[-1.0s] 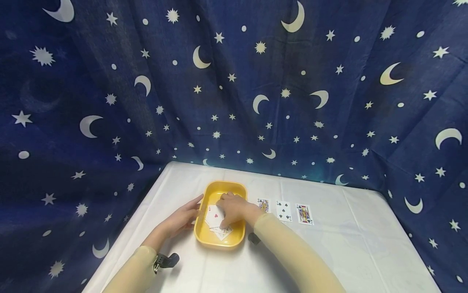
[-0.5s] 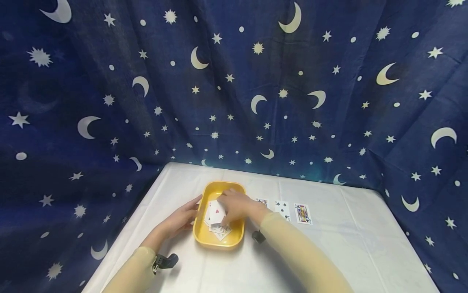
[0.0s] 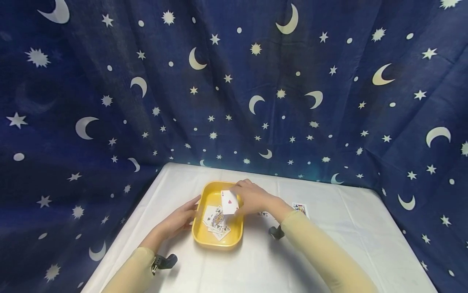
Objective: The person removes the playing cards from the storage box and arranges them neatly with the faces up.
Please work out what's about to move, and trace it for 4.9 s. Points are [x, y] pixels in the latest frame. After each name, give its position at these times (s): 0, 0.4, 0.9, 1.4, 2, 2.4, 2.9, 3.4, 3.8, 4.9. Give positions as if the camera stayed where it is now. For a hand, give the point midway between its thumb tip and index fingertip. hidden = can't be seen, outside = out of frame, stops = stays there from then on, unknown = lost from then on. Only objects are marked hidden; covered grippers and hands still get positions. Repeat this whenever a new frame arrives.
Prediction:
ace of hearts playing card: [230, 202] [257, 193] [290, 195] [316, 208] [321, 214] stops
right hand: [231, 204] [261, 194] [294, 196] [321, 211] [327, 217] [328, 217] [328, 218] [326, 212] [310, 204] [235, 206]

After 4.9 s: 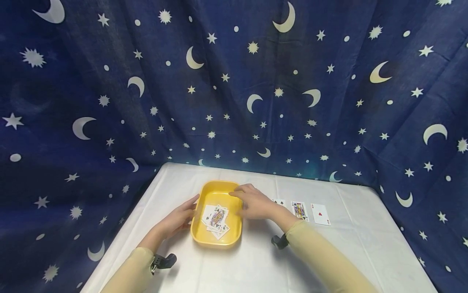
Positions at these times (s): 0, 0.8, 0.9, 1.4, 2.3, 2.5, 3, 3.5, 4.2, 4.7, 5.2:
queen of clubs playing card: [217, 217] [217, 217] [217, 217] [217, 217] [217, 217] [218, 217] [218, 217] [217, 213] [233, 200] [268, 196] [306, 201]
right hand: [234, 205] [218, 216] [220, 219] [221, 221] [222, 223] [222, 223] [222, 223] [221, 218] [235, 202] [272, 198] [310, 203]

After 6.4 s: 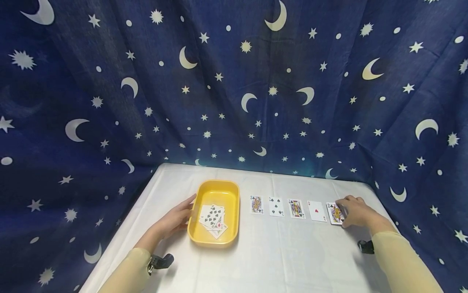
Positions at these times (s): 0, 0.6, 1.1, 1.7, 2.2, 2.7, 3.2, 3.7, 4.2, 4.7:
right hand: [343, 216] [343, 215] [344, 216] [344, 216] [342, 211] [317, 195] [269, 195] [238, 202] [219, 211] [217, 219]

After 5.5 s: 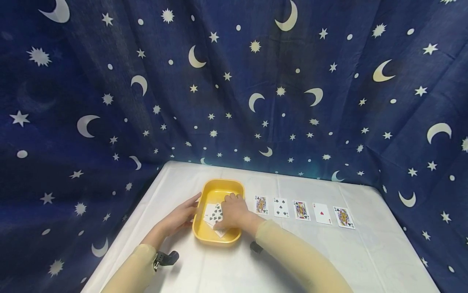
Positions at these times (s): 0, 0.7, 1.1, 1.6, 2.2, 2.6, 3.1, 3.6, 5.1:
ten of spades playing card: [216, 214] [216, 215] [216, 216] [217, 216] [221, 204] [236, 195] [258, 196] [265, 210] [261, 230]
right hand: [221, 219] [221, 220] [222, 221] [222, 220] [225, 207] [239, 197] [264, 198] [270, 211] [267, 232]

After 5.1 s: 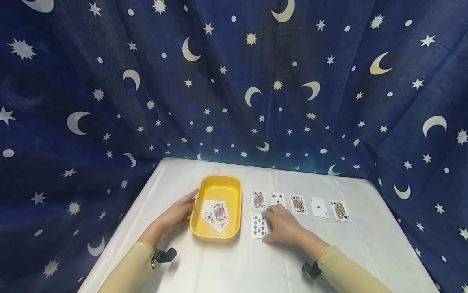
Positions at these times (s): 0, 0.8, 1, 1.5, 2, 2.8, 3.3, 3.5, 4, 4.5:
right hand: [264, 228] [264, 228] [264, 228] [264, 228] [263, 226] [249, 204] [234, 204] [229, 205] [223, 209] [223, 214]

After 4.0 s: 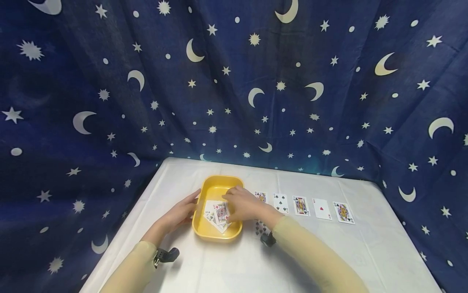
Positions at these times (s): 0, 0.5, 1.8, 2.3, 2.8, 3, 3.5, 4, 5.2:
jack of diamonds playing card: [222, 212] [221, 212] [221, 213] [221, 213] [221, 214] [221, 209] [245, 196] [282, 211] [285, 232]
right hand: [225, 210] [226, 215] [227, 217] [227, 217] [226, 216] [225, 212] [249, 197] [287, 213] [290, 233]

